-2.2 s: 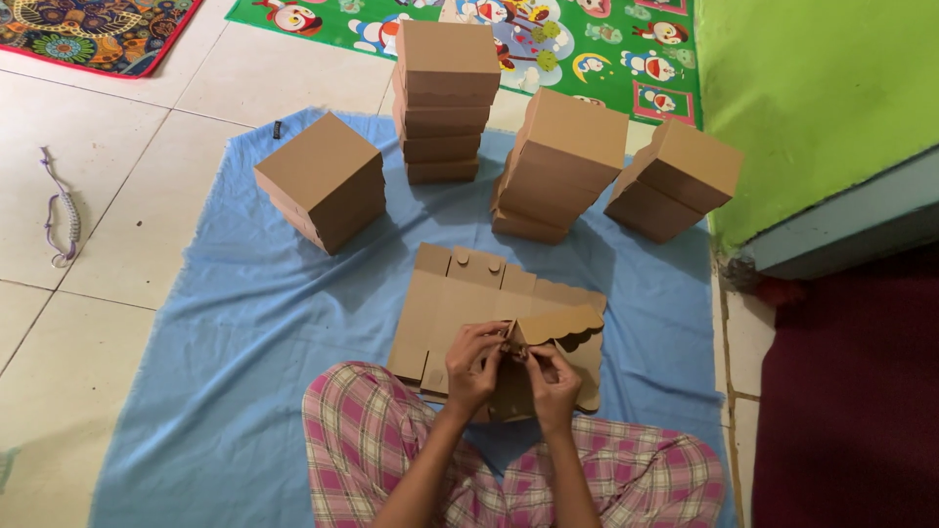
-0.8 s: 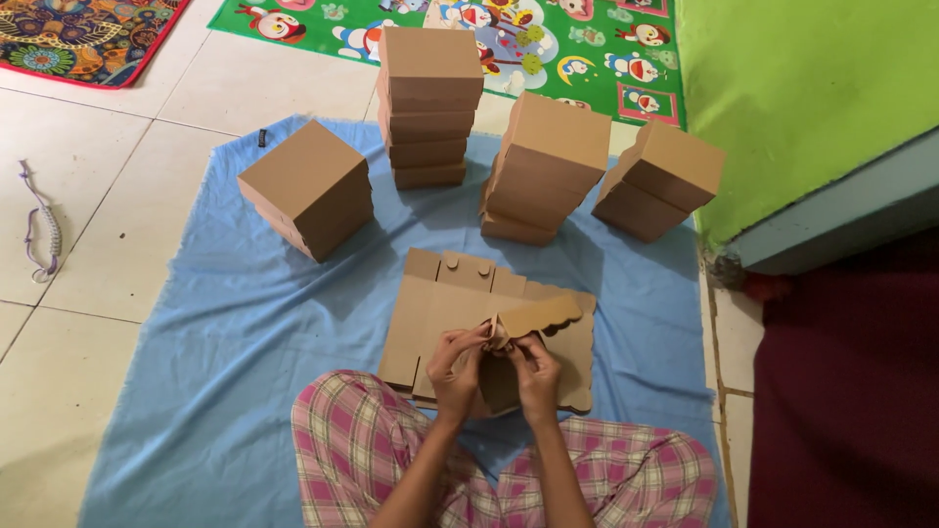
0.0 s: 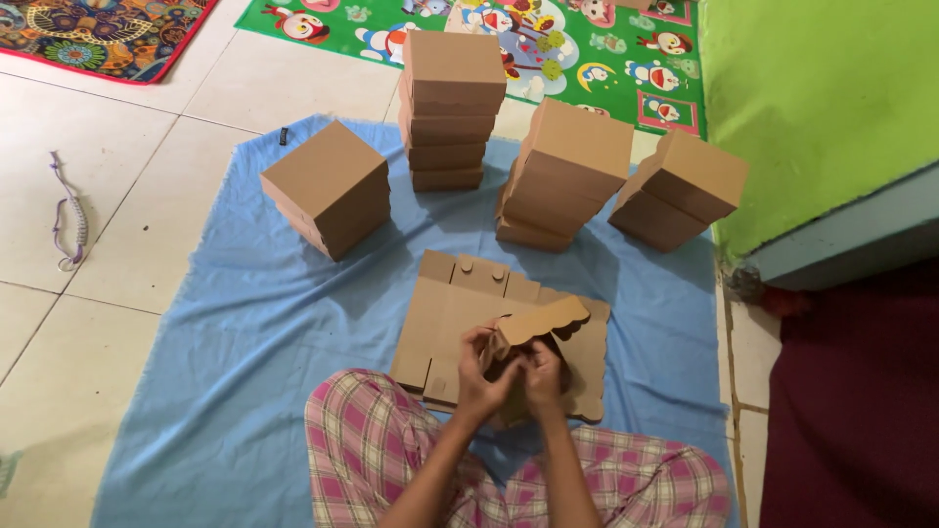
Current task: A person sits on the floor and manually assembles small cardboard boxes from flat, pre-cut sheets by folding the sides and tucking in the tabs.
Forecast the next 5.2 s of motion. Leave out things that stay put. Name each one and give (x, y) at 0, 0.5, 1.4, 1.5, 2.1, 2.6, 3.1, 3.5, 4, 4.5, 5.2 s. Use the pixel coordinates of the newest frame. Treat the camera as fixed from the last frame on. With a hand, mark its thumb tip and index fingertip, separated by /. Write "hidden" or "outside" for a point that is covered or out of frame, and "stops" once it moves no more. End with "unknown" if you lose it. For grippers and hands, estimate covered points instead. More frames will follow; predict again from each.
small brown cardboard box: (528, 356) (530, 361) (512, 362) (514, 351) (508, 369) (505, 369) (505, 376) (510, 375) (515, 372) (513, 371) (506, 376)
left hand: (522, 363)/(490, 333) (495, 344)/(470, 337) (462, 335)/(472, 303) (463, 336)/(477, 305) (453, 380)/(468, 352) (471, 381)/(462, 350) (468, 380)/(447, 358) (472, 383)/(461, 373) (466, 374)/(459, 374) (461, 376)/(458, 375) (473, 366)/(461, 381)
right hand: (516, 354)/(515, 341) (504, 353)/(509, 339) (568, 359)/(553, 323) (571, 357)/(560, 327) (533, 424)/(534, 381) (538, 404)/(544, 375) (548, 399)/(554, 380) (557, 393)/(561, 381) (564, 392)/(563, 380) (562, 394)/(561, 395) (551, 397)/(556, 389)

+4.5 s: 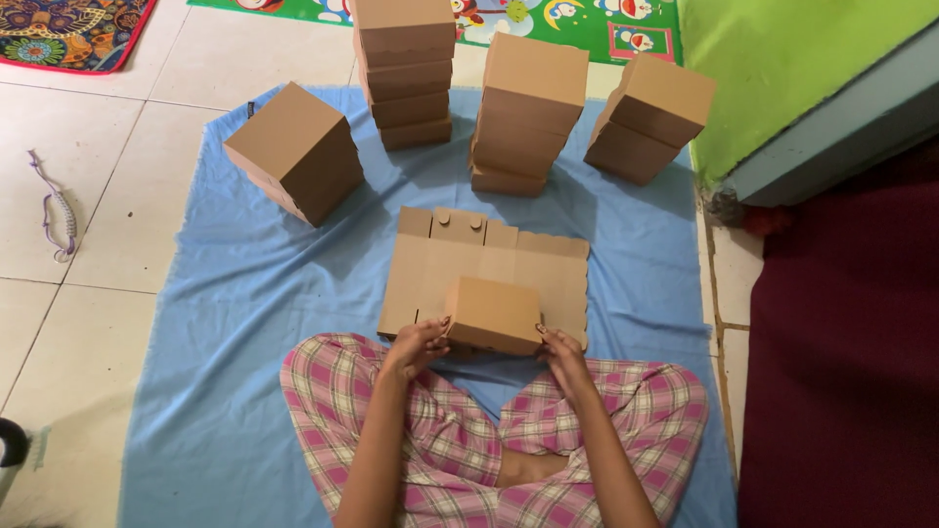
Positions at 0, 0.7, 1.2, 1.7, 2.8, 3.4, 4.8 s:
left hand: (444, 325)/(442, 325) (450, 311)/(443, 328) (450, 318)/(434, 330) (451, 328)/(440, 337) (456, 332)/(442, 320) (464, 326)/(444, 303) (461, 320)/(441, 288)
right hand: (542, 332)/(542, 333) (531, 335)/(537, 328) (531, 337)/(537, 331) (531, 338)/(535, 334) (519, 341)/(524, 321) (529, 336)/(537, 307) (527, 342)/(517, 331)

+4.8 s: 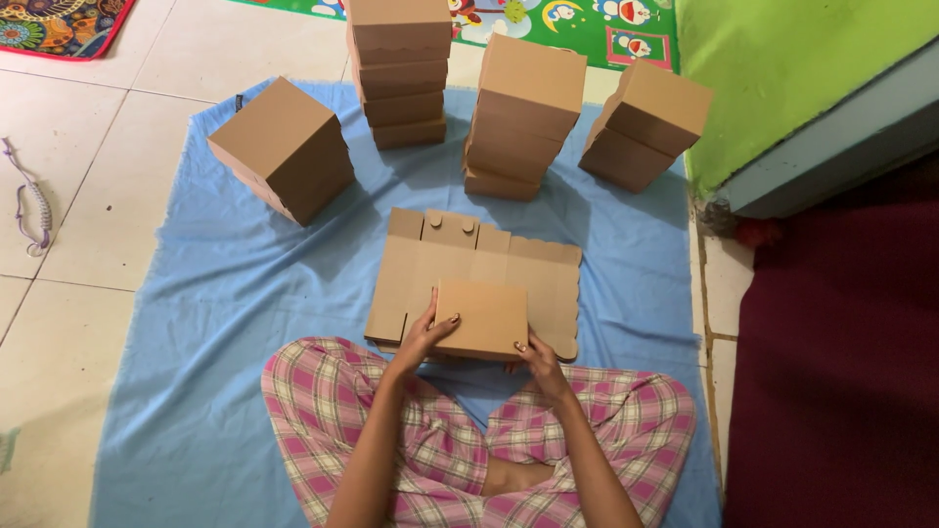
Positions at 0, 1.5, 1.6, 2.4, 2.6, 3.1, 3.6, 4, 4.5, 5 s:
small brown cardboard box: (481, 320) (681, 44) (679, 41) (663, 39) (668, 38) (656, 68) stops
left hand: (455, 321)/(435, 288) (441, 329)/(388, 291) (441, 329)/(389, 292) (435, 320)/(389, 299) (428, 322)/(390, 300) (419, 320)/(397, 305) (407, 324)/(396, 304) (420, 319)/(400, 297) (423, 330)/(401, 300) (402, 306)/(403, 300)
right hand: (521, 344)/(511, 333) (762, 83)/(754, 89) (761, 80)/(747, 92) (737, 90)/(725, 107) (743, 92)/(731, 102) (575, 331)/(584, 319) (554, 331)/(572, 327) (556, 331)/(569, 328) (550, 328)/(552, 329) (570, 313)/(563, 309)

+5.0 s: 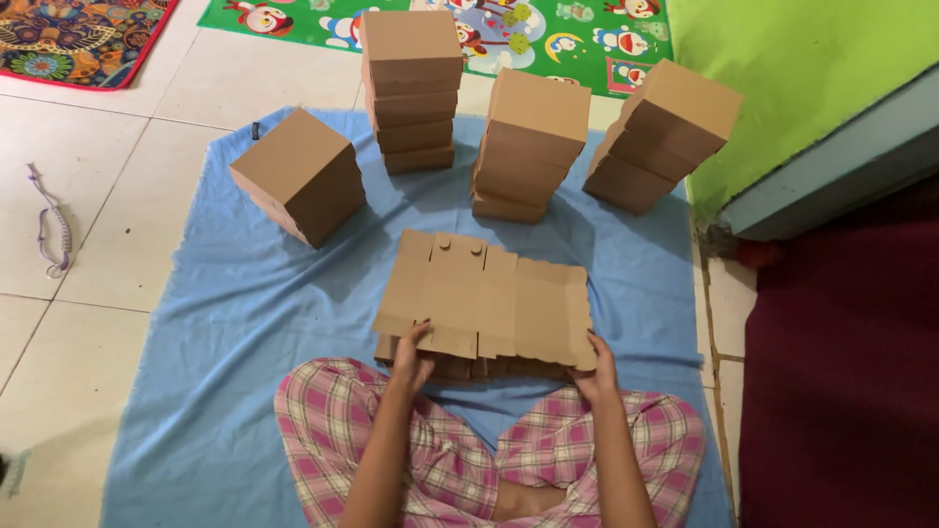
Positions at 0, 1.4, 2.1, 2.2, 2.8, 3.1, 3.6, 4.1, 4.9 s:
flat pre-cut cardboard sheet: (489, 302) (497, 299) (493, 305) (491, 319) (507, 364) (518, 370) (477, 312) (459, 290) (464, 292)
left hand: (426, 323)/(426, 317) (425, 331)/(425, 324) (421, 342)/(418, 332) (414, 361)/(411, 353) (442, 405)/(422, 360) (472, 405)/(454, 359) (469, 388)/(473, 386) (468, 383)/(476, 384) (478, 383)/(486, 387)
right hand: (588, 331)/(581, 327) (526, 351)/(507, 341) (575, 326)/(541, 320) (595, 333)/(558, 328) (627, 364)/(596, 353) (600, 397)/(596, 379) (574, 297)/(568, 285) (572, 359)/(573, 350) (543, 362)/(537, 350)

